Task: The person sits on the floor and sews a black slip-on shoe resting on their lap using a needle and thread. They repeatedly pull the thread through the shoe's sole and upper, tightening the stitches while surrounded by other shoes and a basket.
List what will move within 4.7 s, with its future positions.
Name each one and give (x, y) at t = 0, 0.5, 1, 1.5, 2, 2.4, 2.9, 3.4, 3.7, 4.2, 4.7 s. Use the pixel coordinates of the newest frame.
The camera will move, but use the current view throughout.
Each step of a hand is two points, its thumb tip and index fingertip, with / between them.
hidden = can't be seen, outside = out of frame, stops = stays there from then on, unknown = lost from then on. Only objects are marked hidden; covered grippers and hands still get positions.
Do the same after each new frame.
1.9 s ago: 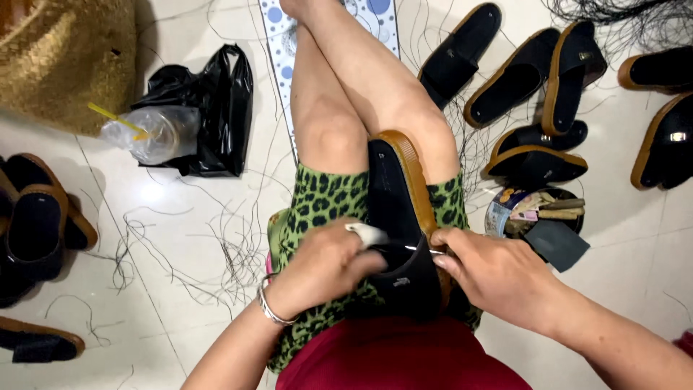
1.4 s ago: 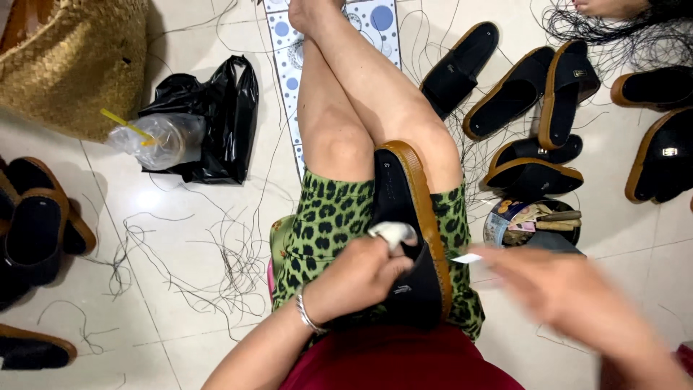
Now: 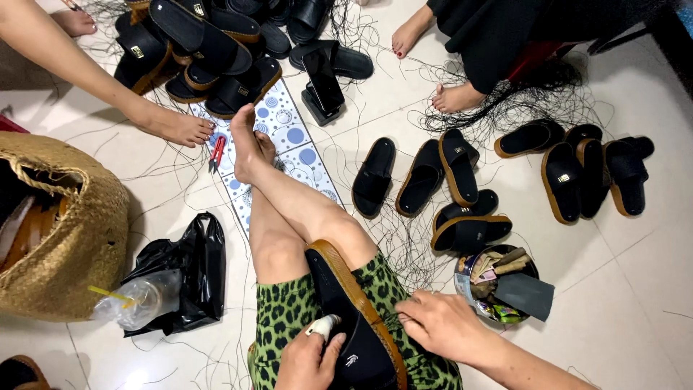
black slip-on sandal with tan sole: (353, 314) (349, 312) (358, 315) (343, 304) (339, 305) (339, 305) (345, 306) (332, 303) (341, 306) (350, 303) (344, 309)
sewing awl with wooden handle: hidden hidden (610, 256) (399, 326) (412, 295) (406, 303) (404, 317) (388, 317) (378, 318) (367, 318) (417, 309)
black sewing thread: hidden hidden (552, 244) (329, 323) (311, 325) (296, 315) hidden hidden hidden hidden (313, 316)
left hand: (343, 336)/(328, 332) (334, 337)/(306, 355) (194, 334)/(196, 313) (296, 343)/(315, 348) (272, 305)/(293, 319) (270, 326)/(267, 324) (345, 366)/(343, 388) outside (338, 353)/(333, 335) (357, 337)/(346, 339) (295, 309)/(302, 298)
right hand: (408, 315)/(401, 307) (387, 321)/(390, 304) (596, 222)/(594, 222) (392, 333)/(379, 316) (397, 281)/(402, 312) (422, 306)/(398, 284) (418, 322)/(381, 316) (398, 324)/(377, 315) (381, 323)/(372, 312) (382, 323)/(368, 309) (403, 324)/(412, 338)

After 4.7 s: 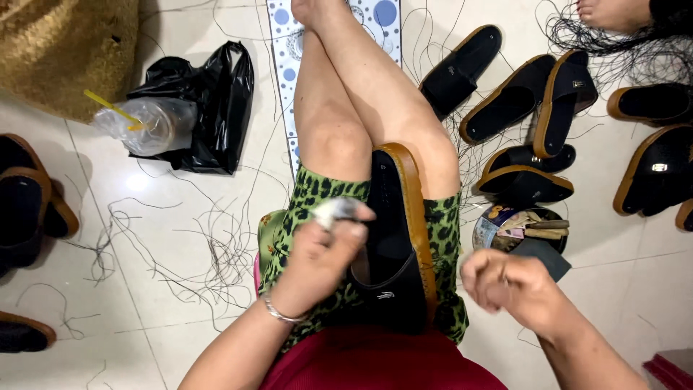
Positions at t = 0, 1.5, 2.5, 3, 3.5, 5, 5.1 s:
black slip-on sandal with tan sole: (398, 235) (398, 235) (412, 235) (406, 232) (419, 237) stops
sewing awl with wooden handle: (501, 282) (513, 276) (438, 263) (454, 255) (476, 274) (649, 240) (670, 263)
black sewing thread: (374, 241) (313, 209) (418, 262) (428, 251) (364, 232) (335, 239) (608, 243)
left hand: (360, 229)/(369, 216) (190, 113)/(210, 143) (399, 294)/(401, 269) (390, 264)/(400, 254) (345, 228)/(334, 187) (295, 210)/(299, 212) (266, 206)/(276, 209)
right hand: (478, 290)/(478, 306) (511, 229)/(501, 241) (442, 275)/(447, 265) (495, 274)/(473, 247) (462, 265)/(463, 266) (655, 183)/(665, 179) (662, 203)/(661, 235)

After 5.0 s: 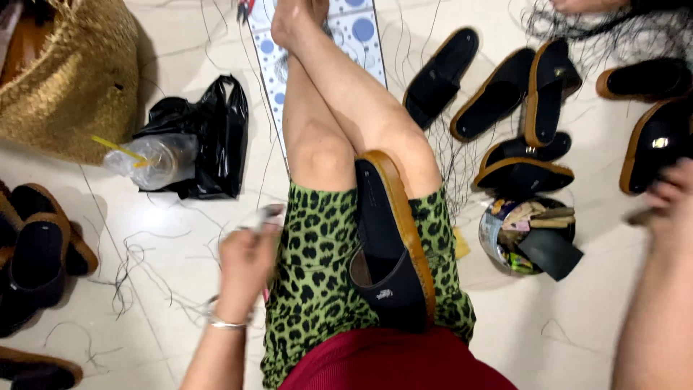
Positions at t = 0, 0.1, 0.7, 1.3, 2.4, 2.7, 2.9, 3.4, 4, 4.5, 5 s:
black slip-on sandal with tan sole: (391, 241) (391, 241) (391, 241) (391, 241) (417, 206) (419, 220) (420, 218) (418, 209) (414, 211) (407, 222) (408, 212)
sewing awl with wooden handle: (641, 217) (672, 238) hidden hidden (475, 259) (488, 267) (467, 262) (480, 260) (450, 252) (530, 274) (519, 268)
black sewing thread: (325, 247) (591, 224) (305, 229) hidden hidden hidden hidden hidden (418, 247) (450, 265) (456, 260)
left hand: (280, 223)/(285, 224) (247, 222)/(259, 224) (197, 163)/(229, 182) (316, 208)/(296, 179) (419, 247)/(377, 252) (418, 267)/(378, 270) (417, 278)/(376, 281) (432, 288)/(407, 292) (404, 269)/(398, 272) (387, 246)/(396, 226) (393, 242)/(397, 230)
right hand: (639, 160)/(649, 154) (654, 179)/(660, 211) (459, 267)/(444, 295) (423, 245)/(422, 212) (448, 254)/(458, 218) (487, 274)/(478, 237) (474, 276)/(450, 249) (499, 276)/(454, 248) (450, 263)/(446, 239) (524, 293)/(496, 260) (480, 282)/(477, 270)

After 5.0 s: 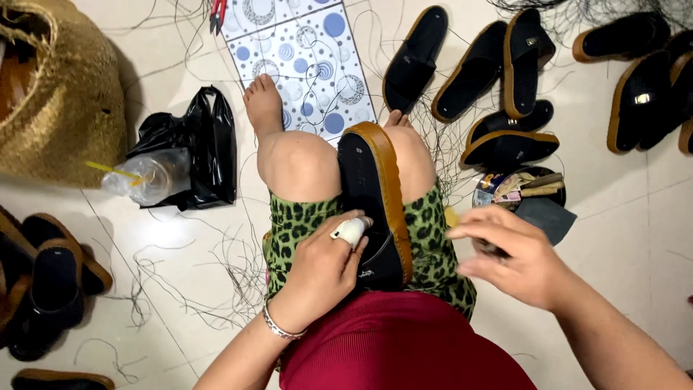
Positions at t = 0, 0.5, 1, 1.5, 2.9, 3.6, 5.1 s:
sewing awl with wooden handle: (489, 248) (438, 255) (662, 168) hidden (418, 242) (414, 241) hidden
black sewing thread: (428, 247) (425, 258) (478, 261) (317, 201) (387, 236) (389, 235) hidden
left hand: (364, 237)/(368, 224) (368, 248)/(358, 240) (325, 293)/(342, 289) (209, 99)/(241, 107) (375, 250)/(367, 253) (382, 265)/(386, 252) (348, 220)/(348, 205)
right hand: (454, 266)/(451, 254) (440, 253)/(429, 243) (626, 156)/(633, 141) (445, 232)/(436, 268) (418, 253)/(422, 245) (418, 249)/(419, 239) (424, 221)/(418, 214)

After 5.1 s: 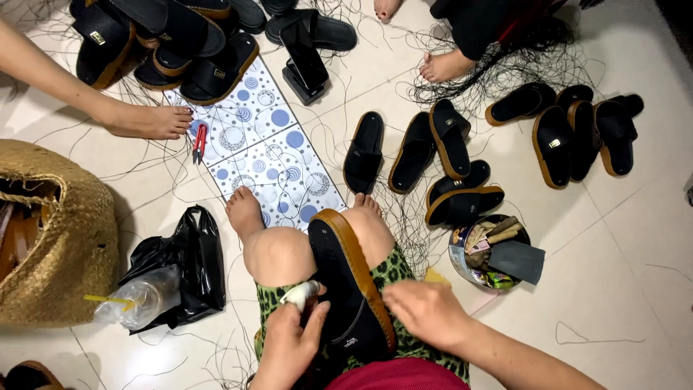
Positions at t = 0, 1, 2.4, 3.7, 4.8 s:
black slip-on sandal with tan sole: (349, 284) (339, 295) (343, 277) (348, 279) (338, 286)
sewing awl with wooden handle: hidden hidden (405, 297) (376, 305) (449, 295)
black sewing thread: hidden hidden hidden (351, 308) (383, 305)
left hand: (324, 306)/(322, 291) (335, 321)/(328, 295) (374, 326)/(351, 346) (346, 327)/(334, 336) (318, 309)/(317, 294)
right hand: (394, 291)/(388, 285) (376, 327)/(369, 327) (422, 298)/(378, 297) (379, 307)/(372, 286) (437, 312)/(413, 283)

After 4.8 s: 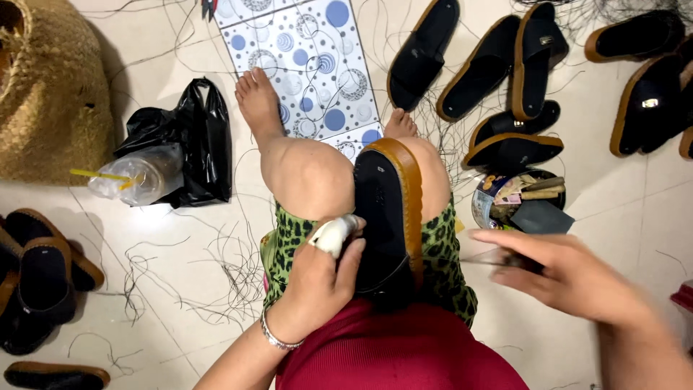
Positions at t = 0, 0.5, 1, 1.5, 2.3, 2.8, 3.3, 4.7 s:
sewing awl with wooden handle: (514, 260) (432, 278) (633, 173) (475, 276) (493, 282) (429, 266) hidden (504, 227)
black sewing thread: (446, 260) (422, 274) (368, 246) (375, 250) (377, 245) (377, 246) (364, 255) (289, 240)
left hand: (364, 243)/(365, 225) (380, 252)/(380, 234) (334, 262)/(303, 286) (343, 259)/(307, 281) (345, 256)/(311, 277) (347, 256)/(314, 278) (340, 284)/(303, 303) (138, 203)/(150, 210)
right hand: (492, 273)/(473, 235) (438, 271)/(428, 262) (606, 159)/(600, 159) (442, 280)/(438, 278) (458, 305)/(453, 277) (427, 266)/(437, 266) (606, 150)/(600, 148) (495, 242)/(481, 192)

